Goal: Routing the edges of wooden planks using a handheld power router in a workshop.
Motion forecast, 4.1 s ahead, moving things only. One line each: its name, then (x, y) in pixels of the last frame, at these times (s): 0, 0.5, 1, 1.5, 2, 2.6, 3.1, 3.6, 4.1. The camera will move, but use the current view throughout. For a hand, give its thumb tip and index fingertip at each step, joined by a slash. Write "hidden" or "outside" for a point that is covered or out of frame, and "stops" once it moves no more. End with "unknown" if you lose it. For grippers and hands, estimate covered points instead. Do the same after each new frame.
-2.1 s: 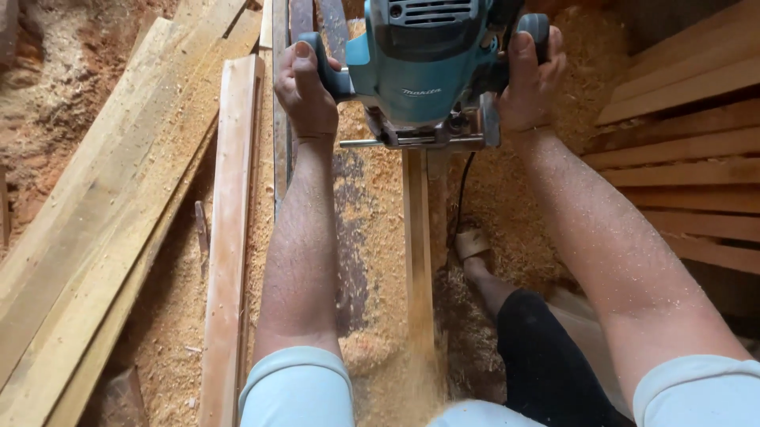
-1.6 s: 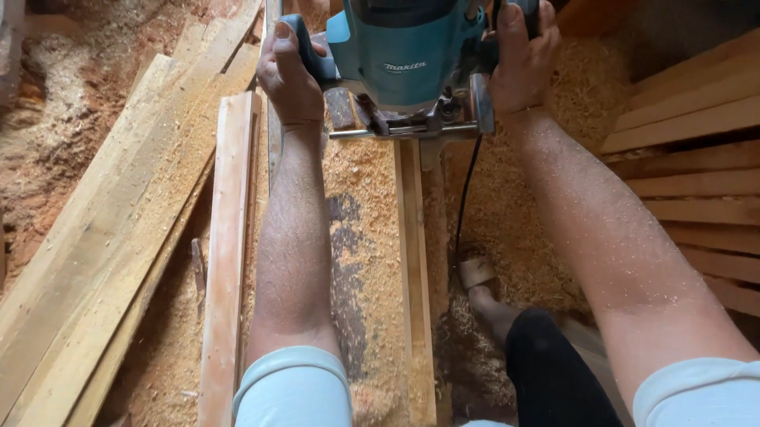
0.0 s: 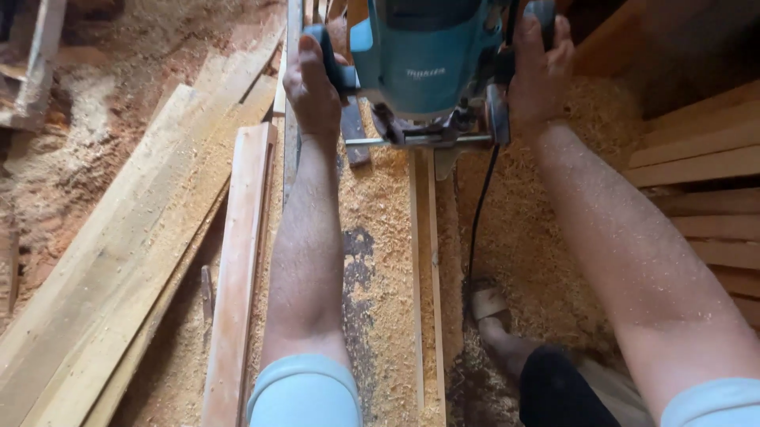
teal Makita power router: (425, 59) (432, 186) (439, 335) (455, 414) outside outside outside outside (459, 390)
left hand: (303, 43)/(338, 61) (304, 175)/(342, 184) (301, 332)/(340, 320) outside/(345, 408) outside outside outside outside (317, 421)/(342, 382)
right hand: (533, 29)/(560, 17) (544, 165)/(542, 157) (546, 316)/(549, 308) (546, 390)/(583, 379) (578, 399)/(609, 366) outside/(614, 415) (572, 413)/(622, 406) (571, 407)/(635, 404) (547, 376)/(581, 355)

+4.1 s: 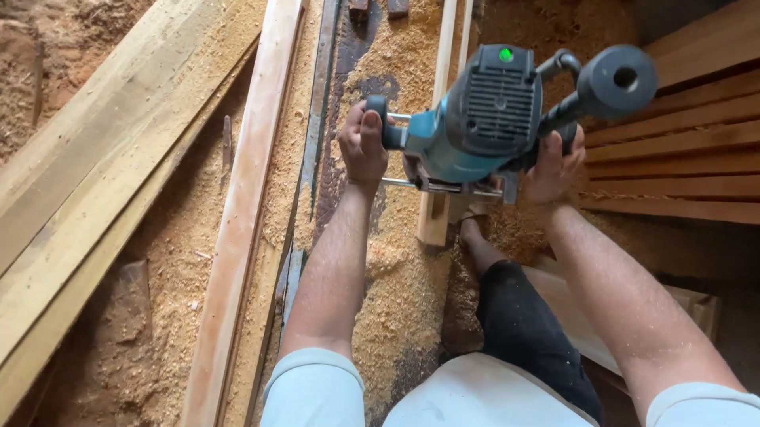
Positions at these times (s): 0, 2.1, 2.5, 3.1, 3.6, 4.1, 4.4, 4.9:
teal Makita power router: (475, 130) outside outside (453, 310) (389, 397) outside (361, 418) (354, 423)
right hand: (537, 138)/(563, 127) outside outside (500, 348)/(515, 327) outside outside outside outside

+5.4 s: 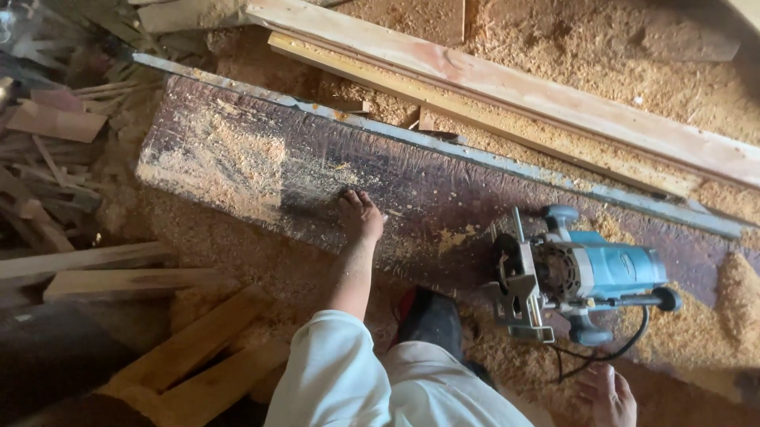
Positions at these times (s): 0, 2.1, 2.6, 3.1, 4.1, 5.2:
left hand: (384, 215)/(359, 191) (373, 77)/(372, 80) (401, 57)/(404, 55) outside outside outside

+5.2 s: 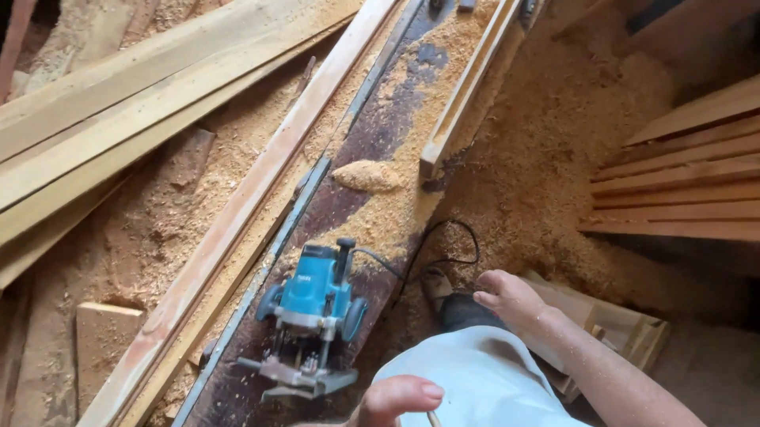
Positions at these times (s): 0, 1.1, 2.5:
wooden plank with a routed groove: (475, 77) (486, 42) outside
left hand: outside/(430, 395) (441, 133)/(429, 107) outside
right hand: (474, 293)/(477, 285) (572, 295)/(571, 305) outside

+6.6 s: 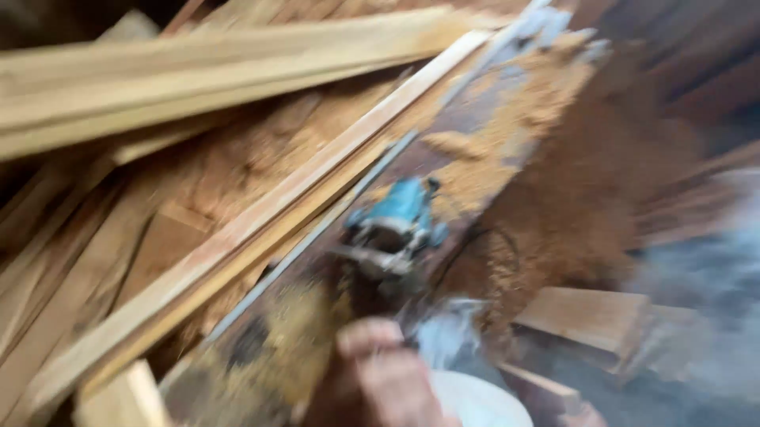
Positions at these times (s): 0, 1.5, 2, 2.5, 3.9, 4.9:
plain short wooden plank: (540, 389) (380, 416) (382, 419) hidden (567, 176) (477, 134)
right hand: outside/(457, 363) (437, 424)/(422, 399) (428, 426)/(418, 404) (428, 417)/(424, 396) (623, 107)/(602, 72) (511, 187)/(512, 208)

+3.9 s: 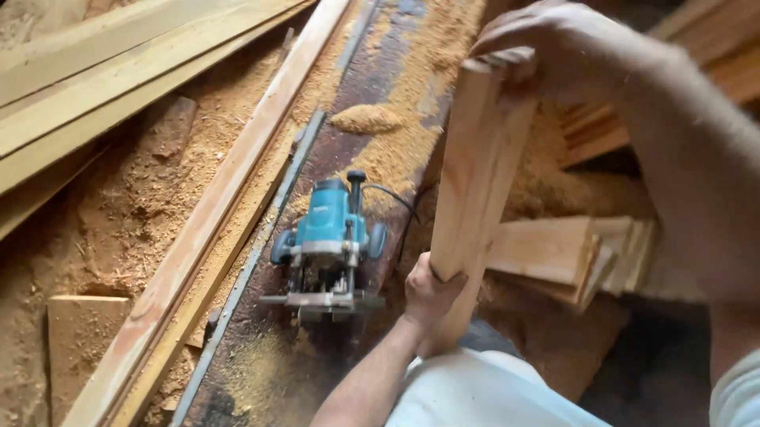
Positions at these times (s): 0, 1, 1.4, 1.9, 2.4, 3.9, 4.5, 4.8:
plain short wooden plank: (475, 196) (378, 119) (454, 91) (492, 19) (430, 39) outside outside outside
left hand: (462, 277)/(438, 261) (390, 134)/(355, 143) (453, 124)/(429, 111) (471, 70)/(448, 72) (473, 148)/(433, 138) (457, 46)/(434, 25) (300, 200)/(286, 204) unknown
right hand: (516, 102)/(482, 59) (432, 165)/(440, 184) (494, 152)/(491, 174) (489, 79)/(483, 67) (424, 107)/(435, 74) outside (485, 257)/(490, 250) (504, 291)/(513, 293)

